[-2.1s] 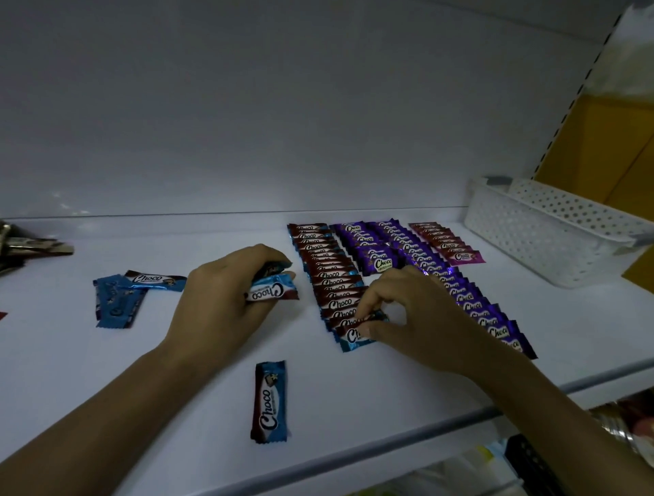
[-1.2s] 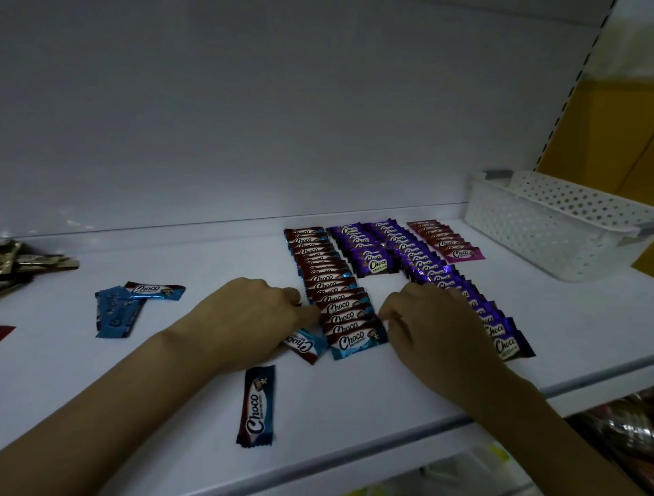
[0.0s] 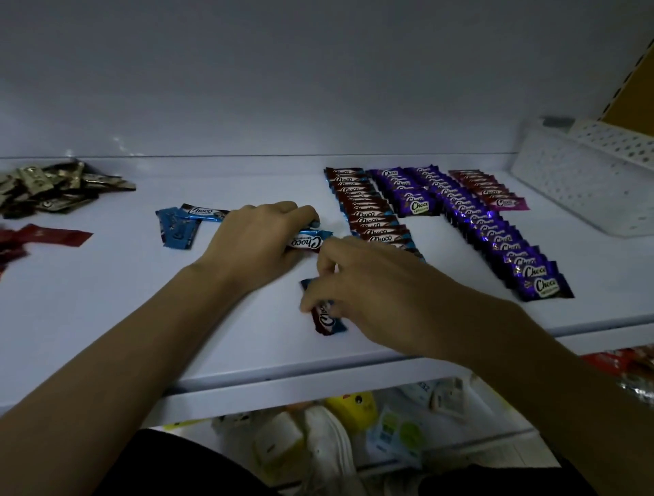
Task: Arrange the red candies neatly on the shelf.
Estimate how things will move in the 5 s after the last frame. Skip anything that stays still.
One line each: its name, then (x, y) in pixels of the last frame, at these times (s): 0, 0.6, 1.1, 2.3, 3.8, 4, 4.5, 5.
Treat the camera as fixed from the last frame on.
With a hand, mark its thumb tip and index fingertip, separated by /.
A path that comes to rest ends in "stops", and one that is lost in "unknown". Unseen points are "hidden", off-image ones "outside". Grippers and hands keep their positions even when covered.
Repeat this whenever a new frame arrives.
blue and brown Choco candy: (324, 309) (410, 278) (402, 270) (402, 270) (402, 270) (402, 270) (402, 270) hidden
blue and brown Choco candy: hidden hidden (338, 202) (413, 287) (408, 279) (408, 279) (408, 279) hidden
blue and brown Choco candy: hidden hidden hidden (342, 214) (373, 229) (382, 252) (416, 296) (402, 293)
blue and brown Choco candy: (308, 241) (320, 248) (312, 204) (308, 208) (311, 218) (319, 226) (312, 215) (279, 178)
left hand: (313, 241)/(314, 218) (332, 248)/(337, 222) (356, 225)/(340, 208) (345, 222)/(344, 209) (349, 234)/(341, 252) (360, 242)/(357, 246) (346, 224)/(343, 236) (310, 180)/(318, 197)
right hand: (332, 302)/(293, 297) (402, 269)/(400, 264) (375, 223)/(377, 228) (414, 280)/(418, 278) (382, 227)/(382, 221) (385, 246)/(382, 245) (409, 290)/(413, 287) (371, 283)/(390, 279)

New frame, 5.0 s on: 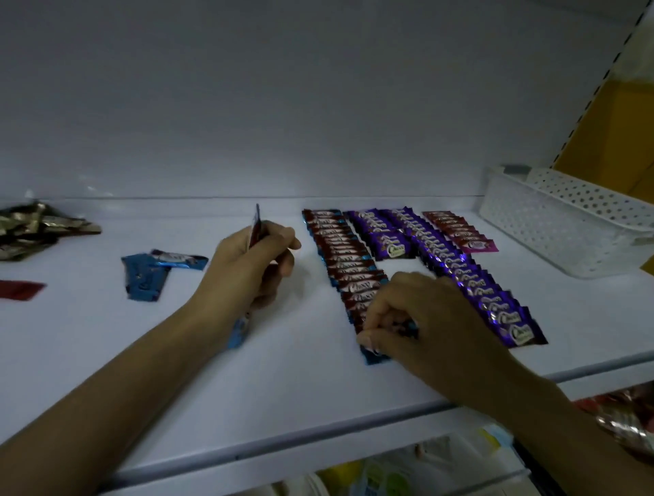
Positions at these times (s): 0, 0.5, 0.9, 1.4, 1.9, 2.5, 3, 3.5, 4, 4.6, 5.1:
blue and brown Choco candy: (238, 332) (244, 278) (323, 248) (392, 317) (402, 358) (403, 352) (403, 352) (403, 352) (403, 352) hidden hidden
blue and brown Choco candy: (255, 229) (206, 230) (252, 234) (299, 271) (306, 274) (316, 295) (322, 263) (143, 228) (259, 174) (271, 216) (258, 201)
blue and brown Choco candy: hidden hidden hidden hidden hidden hidden (304, 294) (137, 263) (240, 227) (234, 234) (230, 238)
left hand: (287, 230)/(295, 249) (221, 199)/(235, 207) (309, 235)/(317, 250) (336, 267)/(340, 276) (326, 266)/(331, 283) (347, 288)/(332, 295) (343, 309)/(343, 260) (180, 249)/(165, 253) (270, 211)/(282, 204) (239, 209)/(256, 193) (234, 208)/(232, 186)
right hand: (350, 337)/(369, 333) (236, 307)/(255, 283) (316, 273)/(317, 278) (396, 311)/(395, 305) (395, 350)/(396, 343) (362, 291)/(363, 285) (338, 274)/(330, 254) (173, 230)/(174, 225) (271, 189)/(262, 193) (274, 205)/(271, 208) (264, 217)/(273, 220)

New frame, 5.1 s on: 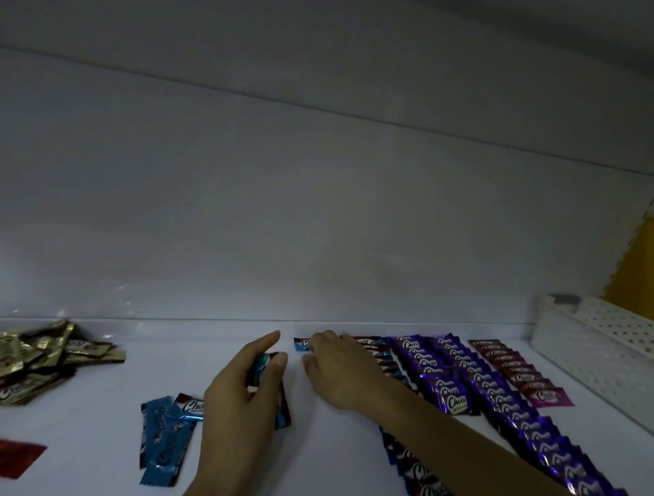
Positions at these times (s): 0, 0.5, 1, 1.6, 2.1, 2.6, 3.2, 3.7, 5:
blue and brown Choco candy: (270, 387) (285, 366) (299, 372) (319, 349) (302, 350) (316, 349) stops
blue and brown Choco candy: (191, 407) (191, 407) (191, 407) (191, 407) (191, 407) (221, 413) (319, 349) (306, 394) (309, 359)
blue and brown Choco candy: (169, 450) (169, 450) (169, 450) (169, 450) (169, 450) (193, 460) (227, 472) (236, 457) (231, 394)
blue and brown Choco candy: (151, 426) (151, 426) (151, 426) (151, 426) (151, 426) (199, 403) (255, 375) (234, 369) (191, 339)
left hand: (279, 350)/(280, 326) (261, 345)/(263, 346) (275, 352)/(278, 352) (266, 347)/(247, 321) (271, 349)/(269, 335) (229, 405)/(205, 390) (284, 367)/(283, 352) (258, 351)/(259, 362) (218, 323)/(218, 338)
right hand: (304, 349)/(310, 349) (294, 343)/(283, 353) (294, 368)/(293, 361) (319, 344)/(315, 336) (309, 342)/(306, 347) (260, 404)/(257, 402) (335, 349)/(330, 352) (315, 382)/(309, 374) (241, 398)/(236, 407)

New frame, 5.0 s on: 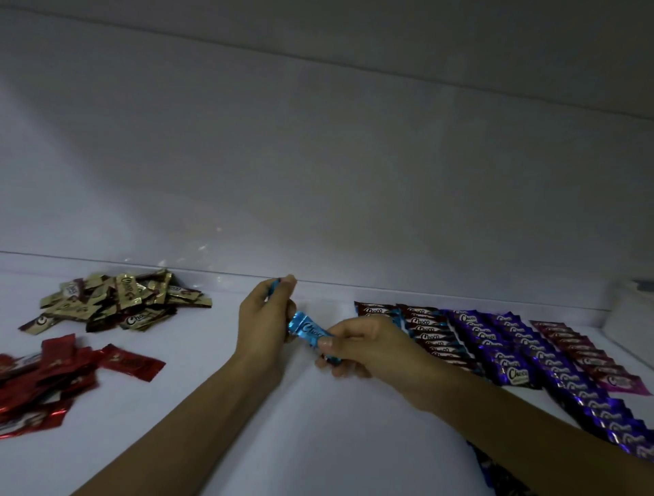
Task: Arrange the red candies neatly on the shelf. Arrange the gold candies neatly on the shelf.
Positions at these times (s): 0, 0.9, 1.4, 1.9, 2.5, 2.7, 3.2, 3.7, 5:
blue and brown Choco candy: (313, 335) (380, 326) (378, 323) (377, 322) (376, 322) (376, 322) (376, 322) (376, 322) hidden
blue and brown Choco candy: (273, 289) (305, 306) (311, 312) (331, 312) (387, 312) (398, 303) (383, 331) (380, 332) hidden
bunch of red candies: (43, 385) (43, 385) (43, 385) (43, 385) (43, 385) (43, 385) (43, 385) (43, 385) outside
left hand: (293, 279)/(293, 292) (306, 296)/(320, 307) (307, 287)/(316, 293) (329, 285)/(336, 289) (327, 299)/(328, 291) (330, 306)/(326, 287) (352, 339)/(342, 308) (350, 342)/(338, 313) (109, 398)/(124, 335)
right hand: (316, 343)/(313, 350) (377, 324)/(375, 305) (376, 319)/(369, 302) (324, 320)/(326, 320) (386, 312)/(391, 303) (397, 300)/(393, 296) (377, 318)/(371, 310) (379, 316)/(377, 302) (135, 393)/(124, 356)

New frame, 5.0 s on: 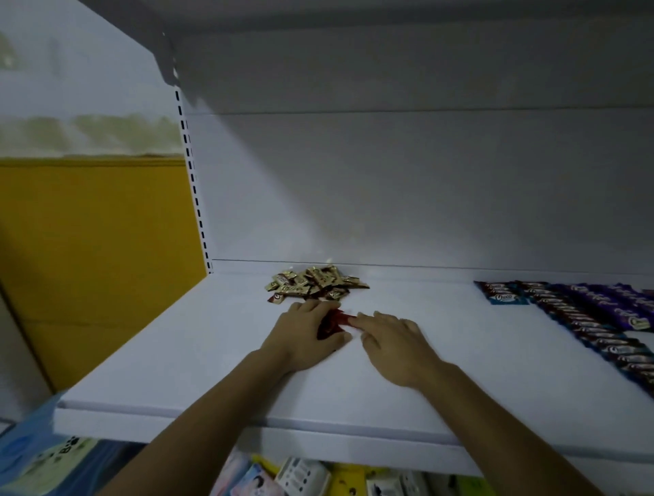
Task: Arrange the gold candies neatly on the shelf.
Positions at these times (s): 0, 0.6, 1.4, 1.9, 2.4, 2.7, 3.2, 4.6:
bunch of red candies: (329, 323) (339, 327) (337, 335) (339, 327) (333, 312) (319, 287) (328, 265) (387, 257)
red Choco candy: hidden hidden hidden (337, 335) (337, 335) (337, 335) (332, 316) (418, 349)
red Choco candy: hidden hidden hidden hidden (355, 338) (346, 319) hidden (422, 300)
left hand: (348, 332)/(339, 299) (353, 321)/(347, 307) (353, 339)/(347, 319) (349, 332)/(344, 310) (337, 312)/(338, 308) (325, 288)/(329, 284) (336, 266)/(339, 263) (390, 263)/(394, 265)
right hand: (362, 330)/(345, 310) (364, 332)/(357, 307) (360, 337)/(347, 320) (360, 337)/(352, 321) (327, 347)/(345, 302) (353, 320)/(351, 321) (337, 335)/(338, 330) (407, 307)/(421, 300)

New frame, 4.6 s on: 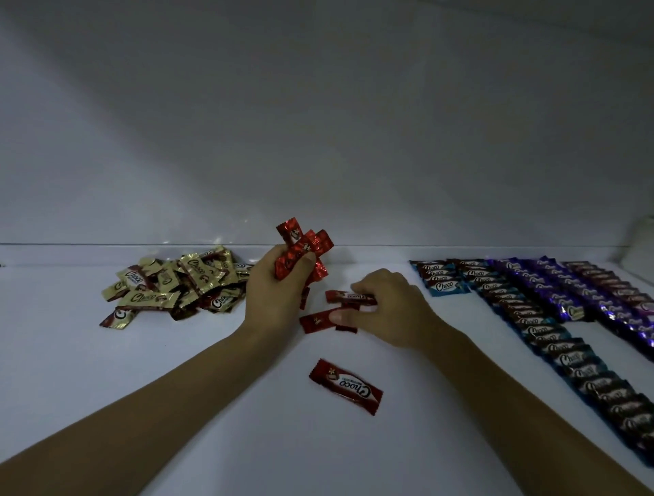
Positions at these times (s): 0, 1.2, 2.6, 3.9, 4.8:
bunch of red candies: (302, 254) (326, 283) (298, 271) (295, 261) (302, 260)
red Choco candy: (346, 386) (346, 386) (373, 290) (358, 254) (382, 269)
left hand: (308, 253)/(313, 256) (342, 266)/(342, 276) (296, 253)/(307, 276) (294, 250)/(303, 275) (302, 251)/(314, 263)
right hand: (331, 313)/(350, 294) (368, 249)/(308, 258) (365, 300)/(367, 275) (366, 261)/(357, 252) (383, 262)/(375, 258)

